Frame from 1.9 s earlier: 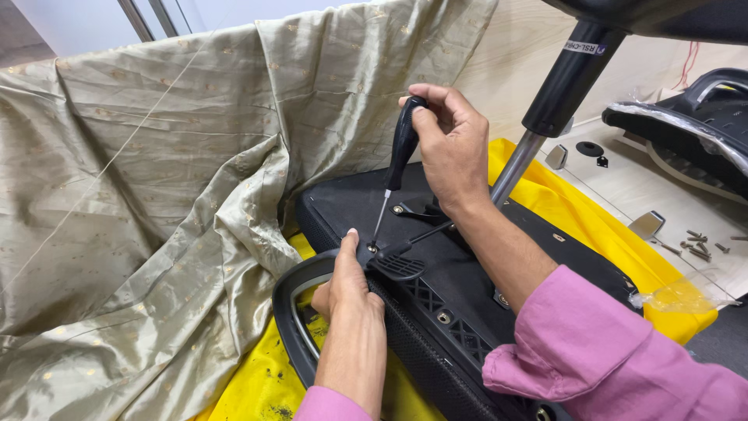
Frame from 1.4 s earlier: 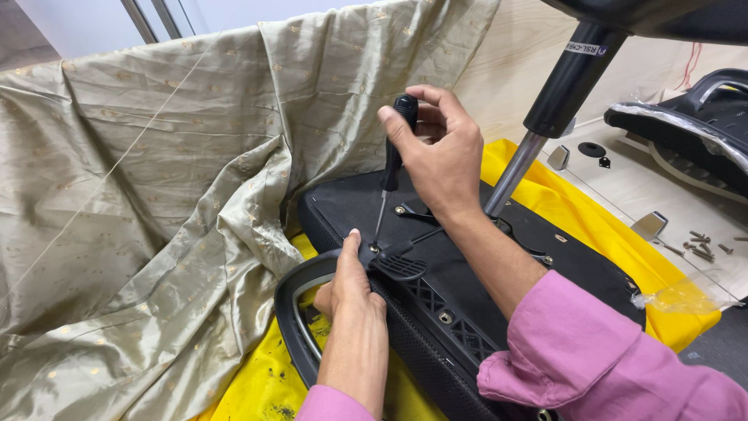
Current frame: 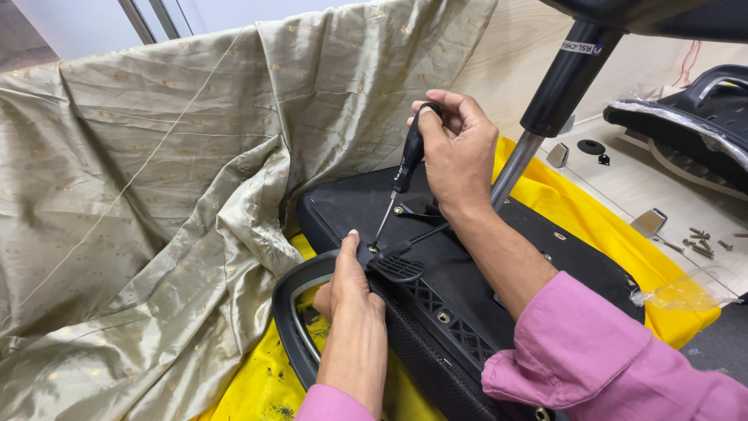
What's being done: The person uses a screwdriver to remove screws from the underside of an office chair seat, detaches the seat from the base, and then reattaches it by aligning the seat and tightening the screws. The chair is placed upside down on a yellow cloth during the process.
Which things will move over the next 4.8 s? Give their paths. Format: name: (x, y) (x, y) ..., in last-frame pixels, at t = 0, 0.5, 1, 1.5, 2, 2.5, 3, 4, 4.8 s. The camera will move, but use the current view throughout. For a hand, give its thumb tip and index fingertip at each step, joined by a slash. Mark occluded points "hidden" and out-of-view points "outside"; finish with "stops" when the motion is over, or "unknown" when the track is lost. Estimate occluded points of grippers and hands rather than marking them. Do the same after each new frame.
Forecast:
right hand: (422, 104)/(425, 92) (400, 116)/(420, 97) (408, 118)/(426, 104) (408, 116)/(417, 96) (417, 111)/(424, 93) (388, 126)/(422, 101) (400, 112)/(419, 102) (382, 121)/(397, 93) (409, 110)/(417, 98)

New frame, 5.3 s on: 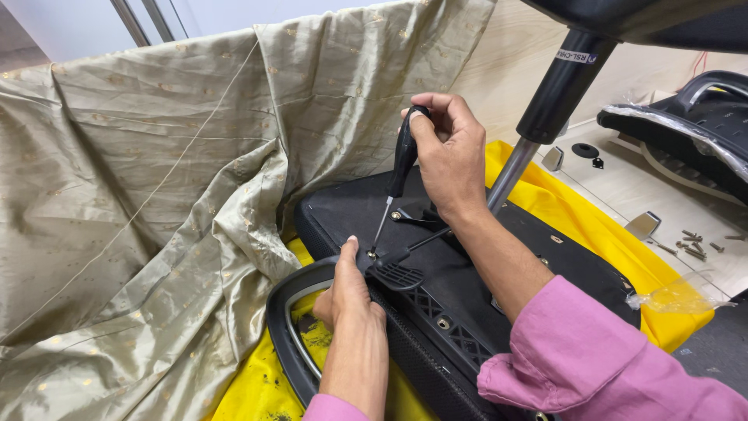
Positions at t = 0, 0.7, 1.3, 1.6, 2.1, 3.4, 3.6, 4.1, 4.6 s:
black-handled screwdriver: (402, 165) (399, 166) (399, 162) (405, 143) (373, 202) (413, 163) (402, 146) (397, 171) (401, 171)
right hand: (411, 112)/(411, 100) (402, 115)/(410, 105) (403, 119)/(412, 94) (424, 96)/(429, 73) (358, 231)/(368, 230) (391, 69)/(392, 61) (401, 61)/(403, 58) (393, 102)/(394, 97) (397, 104)/(403, 94)

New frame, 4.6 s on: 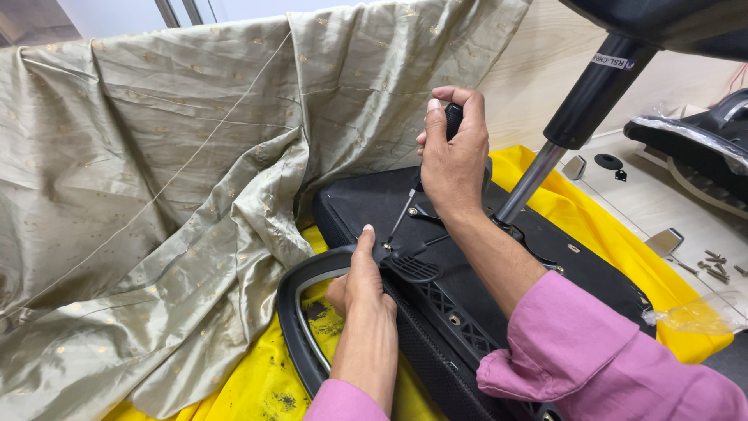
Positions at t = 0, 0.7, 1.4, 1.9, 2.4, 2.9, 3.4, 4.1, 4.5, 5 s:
left hand: (367, 230)/(365, 254) (367, 232)/(364, 256) (366, 232)/(365, 257) (366, 232)/(368, 254) (365, 232)/(371, 255) (366, 231)/(369, 253) (368, 231)/(366, 255) (365, 232)/(368, 253) (365, 232)/(364, 257) (358, 241)/(362, 275)
right hand: (428, 103)/(435, 94) (419, 110)/(424, 103) (434, 107)/(437, 93) (426, 122)/(436, 103) (429, 124)/(441, 105) (438, 119)/(444, 97) (424, 129)/(444, 106) (410, 129)/(429, 107) (420, 128)/(434, 110) (409, 149)/(428, 99)

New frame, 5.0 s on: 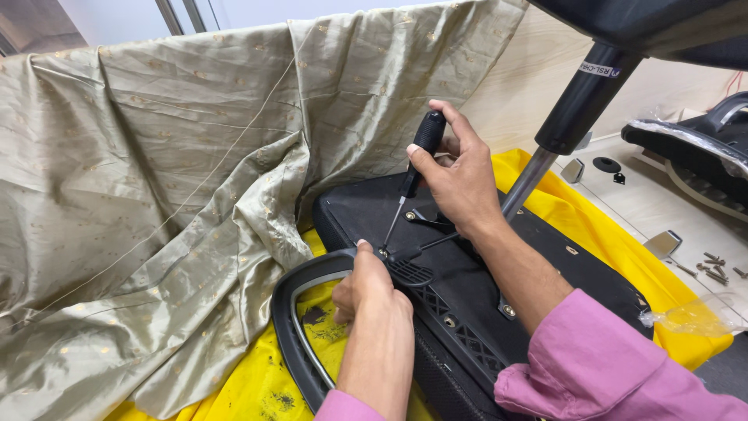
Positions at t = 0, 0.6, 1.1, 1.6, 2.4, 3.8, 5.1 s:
black-handled screwdriver: (417, 167) (412, 170) (397, 164) (401, 166) (406, 166) (415, 167) (416, 171)
left hand: (360, 243)/(364, 277) (361, 231)/(362, 249) (401, 183)/(396, 171) (407, 194)/(382, 189) (419, 187)/(416, 180) (429, 184)/(434, 178) (432, 203)/(404, 180)
right hand: (409, 153)/(428, 104) (418, 131)/(431, 104) (395, 128)/(401, 102) (393, 126)/(394, 102) (389, 120)/(411, 101) (404, 103)/(430, 89) (414, 113)/(428, 107)

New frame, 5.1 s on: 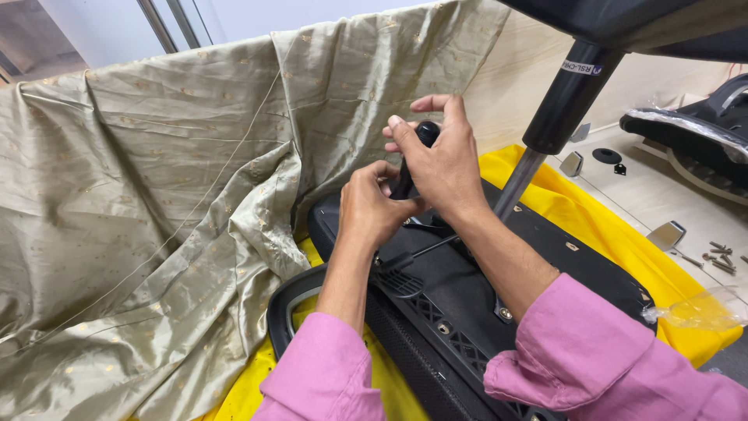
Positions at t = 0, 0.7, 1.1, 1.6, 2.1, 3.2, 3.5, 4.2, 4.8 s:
black-handled screwdriver: (406, 178) (403, 177) (406, 177) (397, 173) (512, 254) (462, 335) stops
left hand: (423, 208)/(396, 185) (413, 195)/(418, 203) (408, 207)/(400, 196) (401, 219)/(378, 194) (375, 269)/(377, 260) (380, 270)/(382, 259) (389, 267)/(371, 262) (386, 262)/(369, 261) (389, 268)/(374, 269)
right hand: (396, 121)/(414, 112) (393, 146)/(429, 119) (397, 148)/(423, 115) (395, 145)/(410, 107) (451, 186)/(463, 189) (433, 376)/(463, 331) stops

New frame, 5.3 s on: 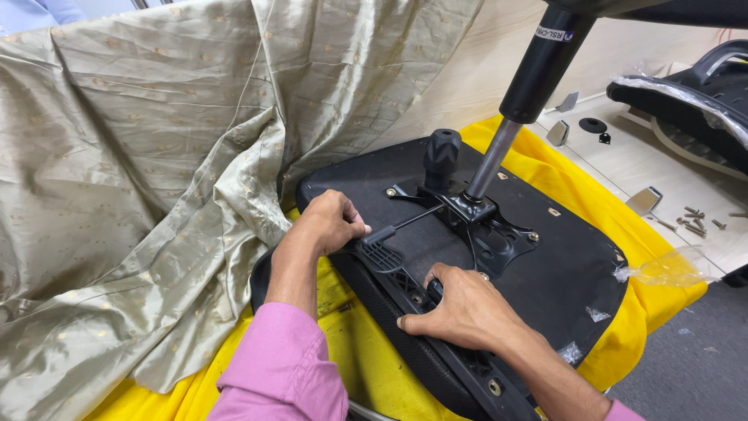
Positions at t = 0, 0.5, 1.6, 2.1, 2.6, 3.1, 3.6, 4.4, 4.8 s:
black-handled screwdriver: (435, 288) (449, 283) (561, 332) (637, 350) (725, 299) (727, 243) (712, 230) (705, 222) (650, 271)
small metal screw: hidden (350, 188) (500, 248) (578, 270) (699, 231) outside (737, 233) stops
left hand: (367, 232)/(356, 230) (356, 185)/(353, 191) (499, 235)/(493, 243) (574, 254)/(563, 264) (740, 252)/(729, 293) outside/(733, 267) (730, 240)/(721, 250) (723, 242)/(714, 243) (674, 269)/(663, 274)
right hand: (409, 325)/(437, 289) (405, 302)/(438, 282) (506, 260)/(504, 258) (583, 279)/(580, 288) (709, 237)/(710, 233) outside (731, 249)/(729, 248) (716, 204)/(697, 223) (645, 229)/(632, 249)

